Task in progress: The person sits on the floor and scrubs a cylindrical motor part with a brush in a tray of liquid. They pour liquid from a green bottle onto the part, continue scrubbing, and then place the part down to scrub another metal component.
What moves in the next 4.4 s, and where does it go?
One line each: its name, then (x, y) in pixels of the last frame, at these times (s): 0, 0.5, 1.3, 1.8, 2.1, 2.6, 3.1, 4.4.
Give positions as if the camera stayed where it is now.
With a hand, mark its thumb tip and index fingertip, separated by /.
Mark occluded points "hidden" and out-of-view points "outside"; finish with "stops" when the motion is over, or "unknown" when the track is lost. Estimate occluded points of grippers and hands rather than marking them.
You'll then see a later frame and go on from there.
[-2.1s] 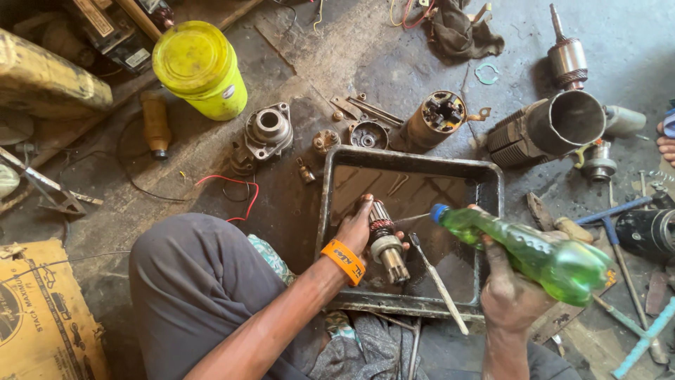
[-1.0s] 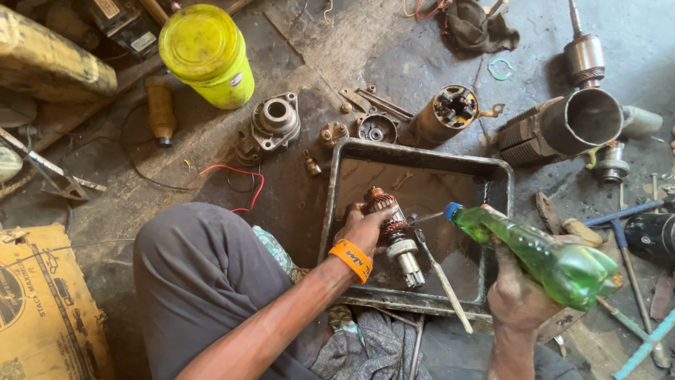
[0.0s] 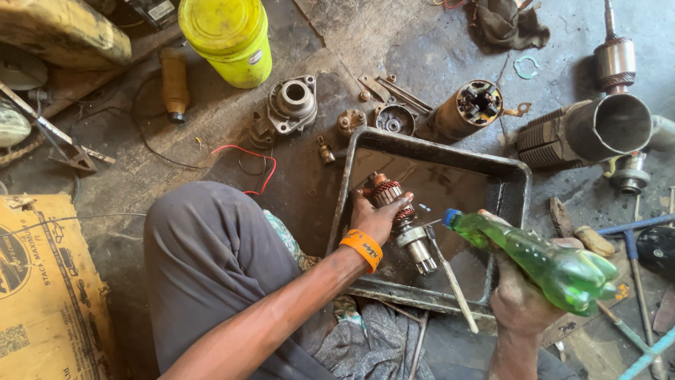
copper-wound motor armature with pinion gear: (402, 222) (401, 219) (389, 221) (391, 219) (390, 216) stops
green plastic bottle with blue cap: (538, 260) (520, 261) (497, 254) (491, 259) (493, 257) (485, 265) (491, 265) (549, 231)
left hand: (408, 197)/(374, 189) (401, 196)/(375, 188) (396, 199)/(387, 202) (400, 201)/(389, 198) (403, 200)/(388, 194) (402, 198)/(384, 191) (402, 197)/(383, 189) (406, 201)/(385, 184)
right hand: (501, 247)/(539, 238) (493, 249)/(524, 242) (471, 244)/(490, 234) (456, 251)/(474, 236) (451, 251)/(461, 236) (465, 274)/(484, 248) (469, 269)/(486, 246) (528, 232)/(545, 208)

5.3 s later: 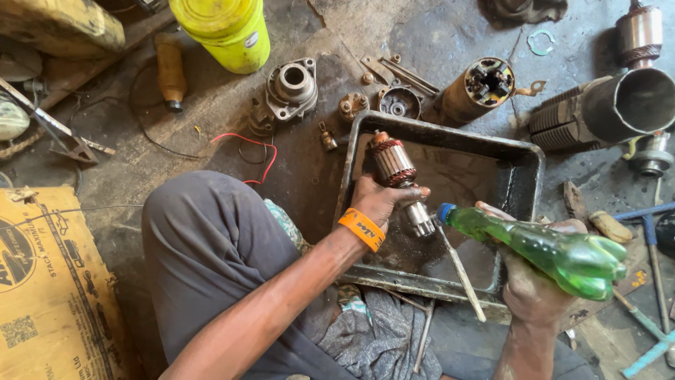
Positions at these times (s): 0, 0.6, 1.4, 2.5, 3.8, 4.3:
copper-wound motor armature with pinion gear: (402, 183) (398, 180) (399, 177) (408, 185) (410, 190) (409, 196)
green plastic bottle with blue cap: (538, 247) (537, 251) (517, 253) (558, 277) (562, 259) (561, 264)
left hand: (422, 193)/(402, 172) (415, 192)/(399, 175) (425, 188)/(403, 171) (414, 176)/(419, 181) (422, 180)/(410, 175) (416, 174)/(413, 183)
right hand: (499, 238)/(533, 231) (489, 244)/(524, 232) (485, 248)/(520, 231) (516, 254)/(566, 255) (522, 241)/(563, 242) (525, 252)/(579, 251)

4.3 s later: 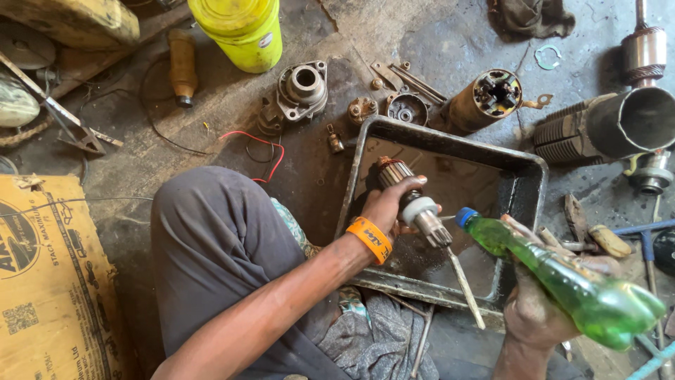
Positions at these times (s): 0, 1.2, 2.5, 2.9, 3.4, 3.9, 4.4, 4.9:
copper-wound motor armature with pinion gear: (412, 202) (430, 191) (430, 204) (425, 198) (421, 196) (421, 196) (401, 194) (422, 210)
green plastic bottle with blue cap: (561, 274) (592, 287) (593, 287) (589, 283) (582, 278) (572, 264) (531, 234) (574, 248)
left hand: (420, 179)/(416, 189) (438, 218)/(414, 177) (411, 229)/(441, 179) (410, 220)/(452, 184) (410, 215)/(456, 188) (410, 213)/(456, 191) (394, 206)/(421, 180) (433, 217)/(432, 199)
right hand: (527, 262)/(579, 263) (545, 244)/(596, 263) (553, 261)/(611, 272) (544, 262)/(593, 265) (541, 257)/(580, 257) (533, 251)/(558, 250) (508, 227)/(547, 221) (540, 237)/(585, 231)

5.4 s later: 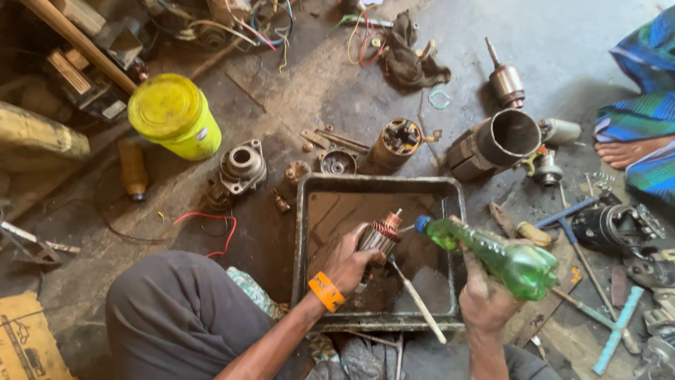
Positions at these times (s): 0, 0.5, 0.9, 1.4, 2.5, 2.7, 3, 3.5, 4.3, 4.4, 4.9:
copper-wound motor armature with pinion gear: (372, 248) (376, 256) (372, 259) (375, 252) (377, 248) (370, 259) (368, 256) (368, 251) (372, 239) (376, 237) (377, 230)
green plastic bottle with blue cap: (494, 256) (484, 259) (479, 263) (500, 258) (494, 258) (479, 262) (473, 261) (468, 261) (439, 269) (450, 266) (469, 297)
left hand: (381, 252)/(376, 235) (375, 229)/(382, 239) (366, 226)/(380, 247) (394, 267)/(375, 247) (393, 259)/(373, 237) (374, 228)/(376, 245) (369, 231)/(372, 240) (366, 226)/(364, 231) (372, 215)/(359, 224) (374, 212)/(362, 224) (381, 211)/(358, 218)
right hand: (464, 247)/(499, 237) (458, 251)/(485, 239) (458, 252)/(481, 242) (471, 248)/(499, 245) (469, 251)/(505, 242) (453, 254)/(488, 242) (447, 251)/(468, 244) (448, 257)/(478, 249) (437, 264)/(456, 252) (442, 260)/(461, 252) (459, 284)/(483, 280)

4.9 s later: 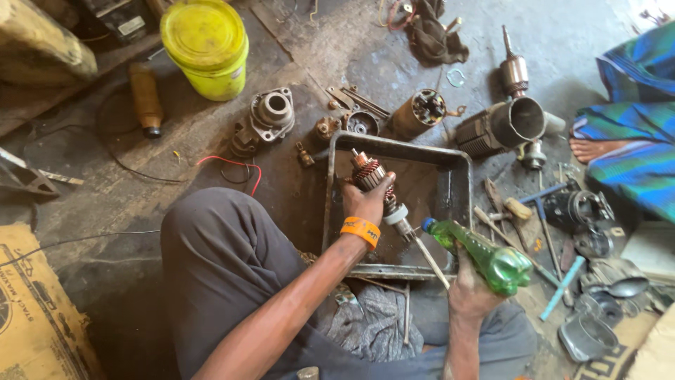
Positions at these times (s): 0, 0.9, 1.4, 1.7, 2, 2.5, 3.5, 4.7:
copper-wound motor armature with pinion gear: (383, 193) (379, 193) (370, 195) (368, 194) (365, 192) (364, 180) (344, 179) (347, 173)
green plastic bottle with blue cap: (481, 253) (501, 249) (494, 278) (501, 282) stops
white toothbrush: (430, 259) (430, 259) (430, 259) (430, 259) (417, 243) (418, 235) (394, 232) (386, 225)
left hand: (392, 176)/(363, 181) (386, 173)/(367, 172) (378, 173)/(369, 178) (375, 165)/(367, 177) (373, 163)/(364, 173) (370, 161)/(360, 159) (346, 159)/(345, 162) (354, 159)/(344, 155)
right hand: (460, 244)/(480, 243) (501, 252)/(492, 245) (494, 271)/(506, 260) (496, 264)/(512, 248) (422, 245)/(429, 232) (411, 244)/(420, 229) (372, 242)/(384, 220) (385, 226)/(382, 226)

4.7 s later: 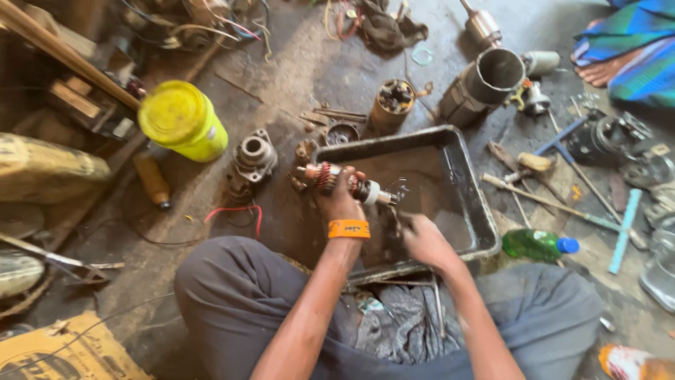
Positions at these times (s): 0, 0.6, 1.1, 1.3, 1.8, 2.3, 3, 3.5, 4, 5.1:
white toothbrush: (399, 222) (401, 222) (398, 227) (397, 231) (401, 244) (403, 241) (417, 233) (400, 225) (393, 224) (379, 231)
left hand: (348, 170)/(338, 169) (342, 166)/(338, 165) (347, 166)/(342, 166) (348, 166)/(340, 167) (345, 166)/(339, 166) (340, 167)/(340, 168) (318, 166)/(333, 165) (338, 168)/(342, 165) (341, 169)/(333, 164) (324, 169)/(330, 169)
right hand: (406, 222)/(404, 223) (399, 225)/(389, 217) (397, 223)/(387, 217) (395, 224)/(386, 222) (400, 228)/(386, 220) (403, 227)/(391, 217) (408, 242)/(398, 226) (398, 235)/(388, 222) (393, 231)/(395, 211) (383, 250)/(370, 246)

